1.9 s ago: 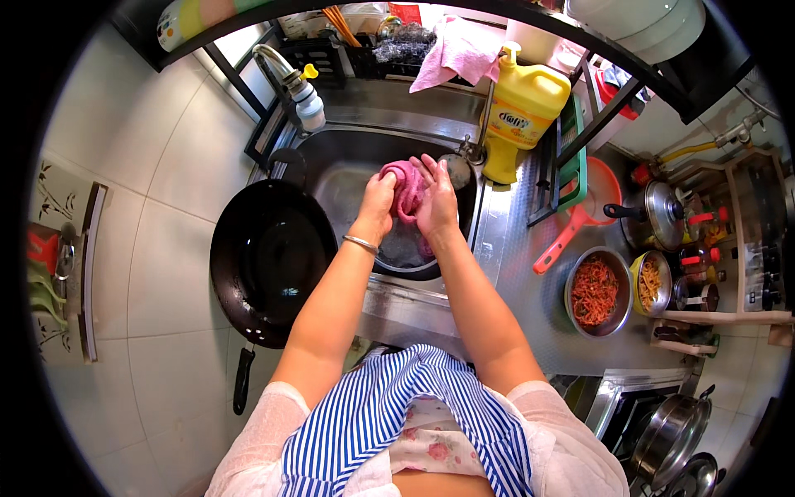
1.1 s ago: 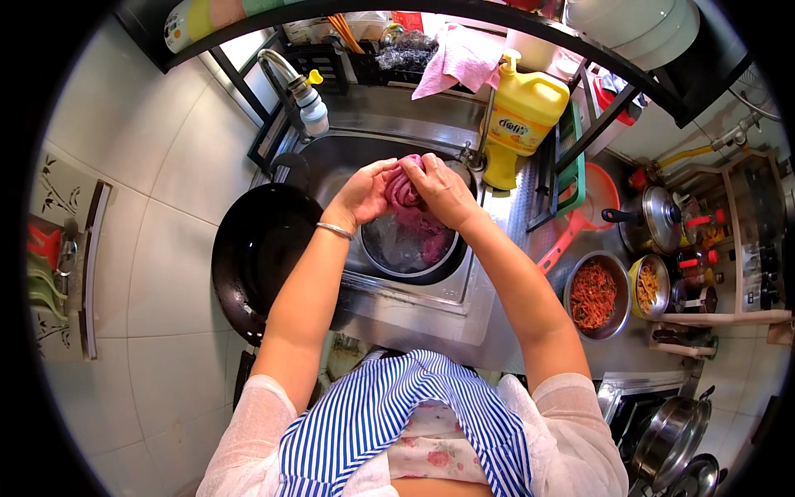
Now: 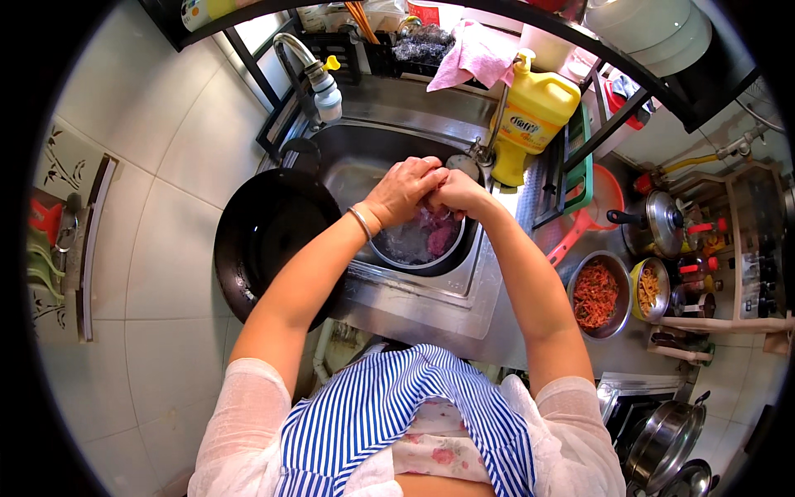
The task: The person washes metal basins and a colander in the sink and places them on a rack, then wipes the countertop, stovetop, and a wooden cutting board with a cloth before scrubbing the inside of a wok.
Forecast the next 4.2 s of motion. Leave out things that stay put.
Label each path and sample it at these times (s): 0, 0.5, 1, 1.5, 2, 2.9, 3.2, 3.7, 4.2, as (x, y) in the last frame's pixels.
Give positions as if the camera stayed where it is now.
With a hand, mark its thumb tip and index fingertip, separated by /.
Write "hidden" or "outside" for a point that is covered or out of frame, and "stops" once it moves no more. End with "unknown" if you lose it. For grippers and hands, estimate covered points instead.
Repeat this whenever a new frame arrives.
dark pink dishcloth: (431, 201) (422, 184) (405, 197) (415, 197) (423, 197) hidden hidden (423, 207) (429, 212)
left hand: (427, 196)/(443, 172) (416, 195)/(420, 168) (426, 210)/(426, 200) (424, 214)/(413, 209) (419, 202)/(417, 194) (433, 237)/(412, 228) (426, 238)/(418, 230) (422, 212)/(419, 203) (420, 209)/(418, 202)
right hand: (433, 204)/(431, 201) (429, 189)/(430, 163) (415, 193)/(396, 174) (421, 189)/(422, 182) (426, 209)/(428, 202) (420, 212)/(418, 203) (424, 206)/(426, 198) (430, 210)/(431, 197) (418, 227)/(425, 216)

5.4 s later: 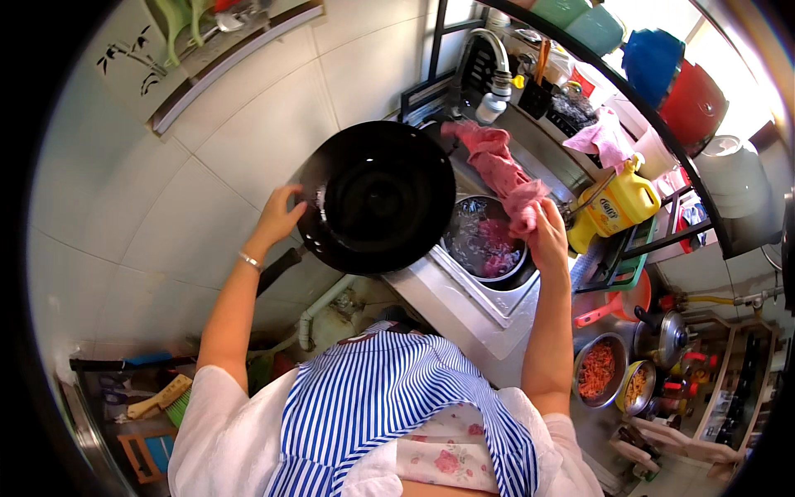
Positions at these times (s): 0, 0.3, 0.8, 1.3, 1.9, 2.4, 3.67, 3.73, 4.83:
dark pink dishcloth: (501, 174) (423, 164) (409, 175) (440, 199) (390, 258) (355, 208) (404, 206) (404, 206) (456, 180)
black wok with long handle: (375, 198) (382, 198) (388, 202) (411, 217) (412, 216) (416, 219) stops
left hand: (305, 206)/(300, 190) (304, 255)/(307, 260) (328, 279)/(330, 274) (347, 295)/(349, 290) (352, 291)/(351, 288) (357, 299)/(356, 296) (356, 293)/(356, 291) stops
right hand: (535, 204)/(529, 200) (459, 151)/(457, 151) (423, 138)/(422, 132) (445, 206)/(449, 181) (401, 287)/(401, 282) (344, 204)/(350, 194) (462, 187)/(455, 174) (446, 195)/(442, 178) (457, 189)/(452, 174)

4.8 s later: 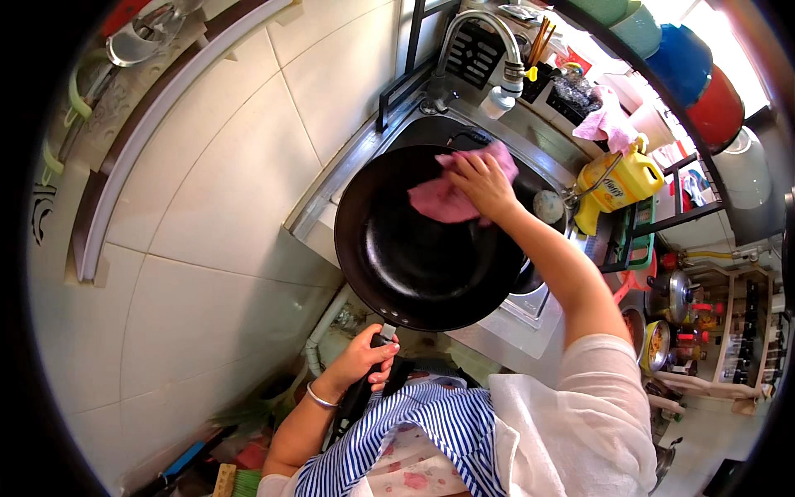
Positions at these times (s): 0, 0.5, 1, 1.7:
dark pink dishcloth: (460, 186) (350, 291) (464, 141) (454, 193)
right hand: (461, 195)/(452, 179) (383, 308)/(381, 280) (465, 155)/(456, 138) (437, 183)/(460, 170)

